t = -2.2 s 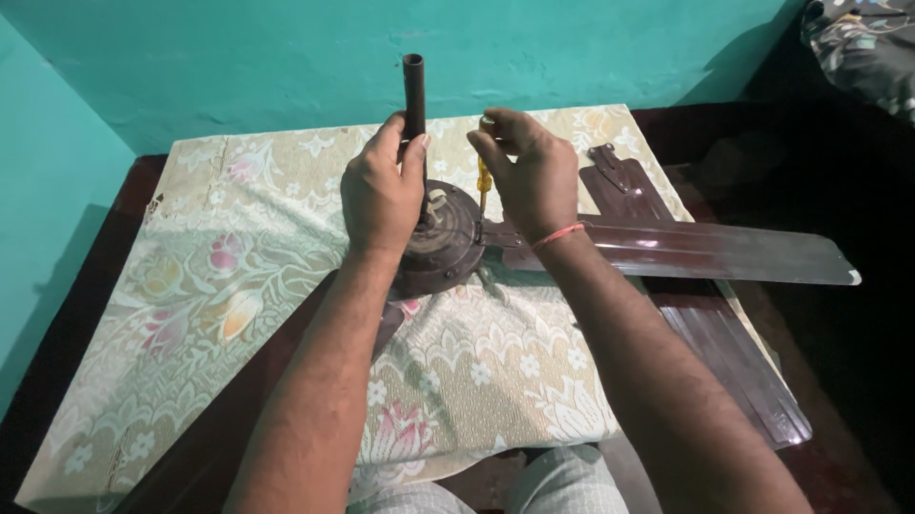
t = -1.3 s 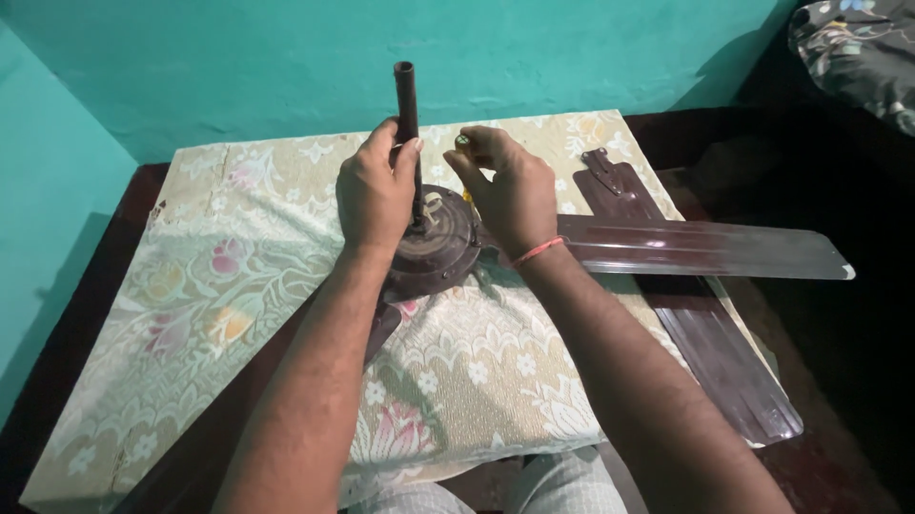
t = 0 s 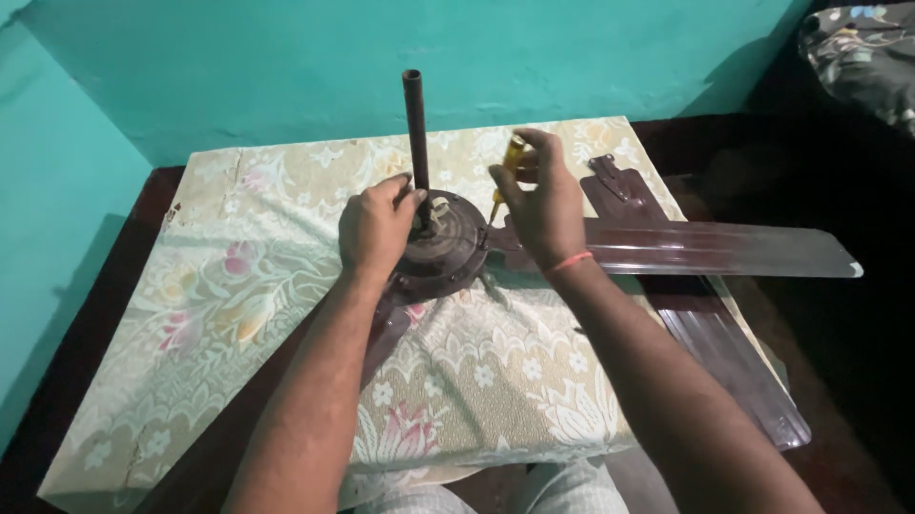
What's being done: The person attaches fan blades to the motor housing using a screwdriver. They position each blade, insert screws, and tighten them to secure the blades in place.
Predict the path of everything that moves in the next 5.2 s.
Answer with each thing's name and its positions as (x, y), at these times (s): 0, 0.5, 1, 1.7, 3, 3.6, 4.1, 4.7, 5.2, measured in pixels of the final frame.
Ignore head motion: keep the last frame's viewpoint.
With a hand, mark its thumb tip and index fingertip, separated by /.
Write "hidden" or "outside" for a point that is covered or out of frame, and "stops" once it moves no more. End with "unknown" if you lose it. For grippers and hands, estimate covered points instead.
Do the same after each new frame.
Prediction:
yellow-handled screwdriver: (502, 183) (603, 174) (574, 262) (631, 329) (600, 359) (571, 359) (501, 337) (451, 353) (409, 368)
left hand: (423, 191)/(413, 179) (441, 255)/(410, 209) (440, 302)/(397, 213) (405, 297)/(394, 237) (419, 274)/(404, 280) (463, 298)/(421, 257) (476, 295)/(402, 229) (461, 306)/(397, 241) (446, 297)/(385, 236)
right hand: (493, 170)/(523, 134) (585, 184)/(601, 151) (558, 273)/(572, 246) (565, 327)/(566, 307) (515, 384)/(550, 332) (485, 369)/(527, 322) (446, 353)/(505, 314) (418, 366)/(460, 325) (392, 385)/(389, 336)

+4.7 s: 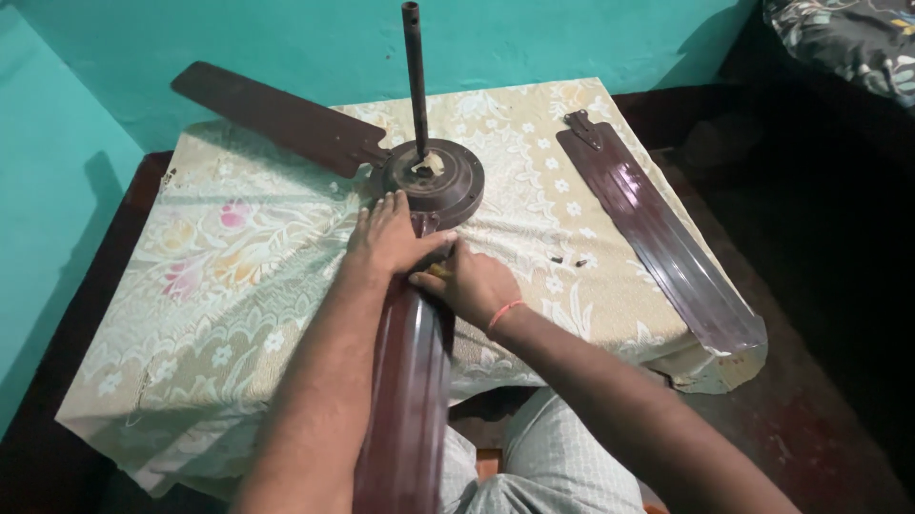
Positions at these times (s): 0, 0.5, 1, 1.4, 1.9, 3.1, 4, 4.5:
yellow-handled screwdriver: (446, 273) (409, 284) (490, 194) (485, 196) (494, 196) (390, 218) (396, 222) (397, 222)
left hand: (454, 238)/(393, 185) (440, 230)/(382, 181) (431, 216)/(373, 168) (437, 220)/(379, 158) (437, 217)/(386, 153) (379, 152)/(379, 171) (385, 172)/(371, 172) (384, 174)/(376, 176)
right hand: (418, 281)/(453, 251) (395, 296)/(391, 258) (478, 196)/(478, 170) (473, 195)/(477, 180) (480, 197)/(490, 178) (560, 190)/(587, 157) (598, 211)/(634, 193) (607, 214)/(650, 178)

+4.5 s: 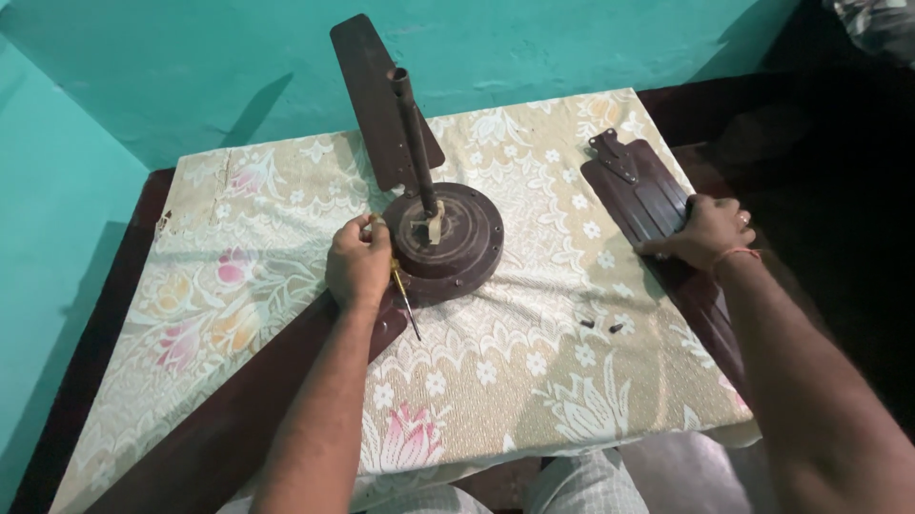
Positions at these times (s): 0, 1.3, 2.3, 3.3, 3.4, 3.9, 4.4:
brown fan blade with bracket: (696, 271) (693, 258) (670, 260) stops
small dark screw: (588, 324) (588, 324) (588, 324) (545, 273) (526, 253) (492, 226) hidden
right hand: (640, 253)/(693, 208) (584, 211)/(598, 222) (602, 312)/(599, 294) (557, 287)/(554, 276) (533, 267)/(527, 255) (502, 232)/(499, 228) (508, 223)/(496, 220)

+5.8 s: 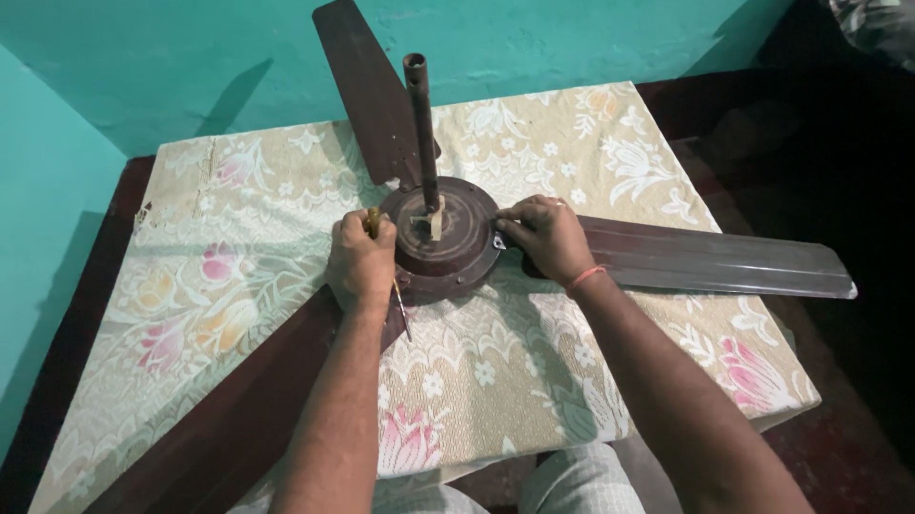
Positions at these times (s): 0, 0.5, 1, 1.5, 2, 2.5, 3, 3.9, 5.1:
yellow-handled screwdriver: (392, 274) (390, 259) (466, 174) (489, 166) (496, 166) (509, 161) (510, 166) (510, 157) (507, 157)
left hand: (387, 220)/(368, 219) (373, 209)/(352, 204) (459, 155)/(440, 115) (484, 141)/(468, 105) (497, 141)/(484, 105) (516, 135)/(511, 92) (522, 146)/(515, 92) (521, 137)/(514, 84) (516, 135)/(514, 80)

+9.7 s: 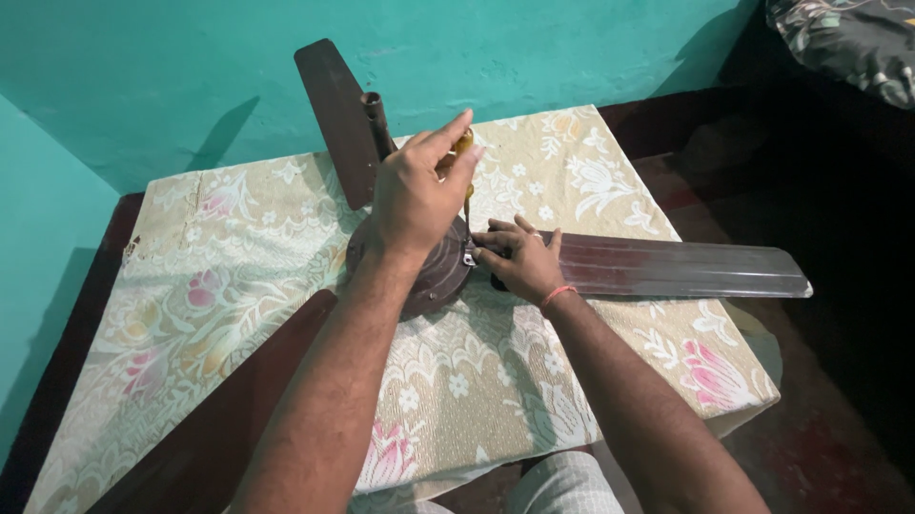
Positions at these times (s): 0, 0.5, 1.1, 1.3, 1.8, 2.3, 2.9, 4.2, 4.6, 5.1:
right hand: (474, 257)/(474, 242) (474, 257)/(475, 242) (473, 257)/(474, 242) (475, 256)/(475, 241) (475, 257)/(488, 230) (484, 262)/(492, 229) (523, 293)/(504, 236) (524, 254)/(542, 225) stops

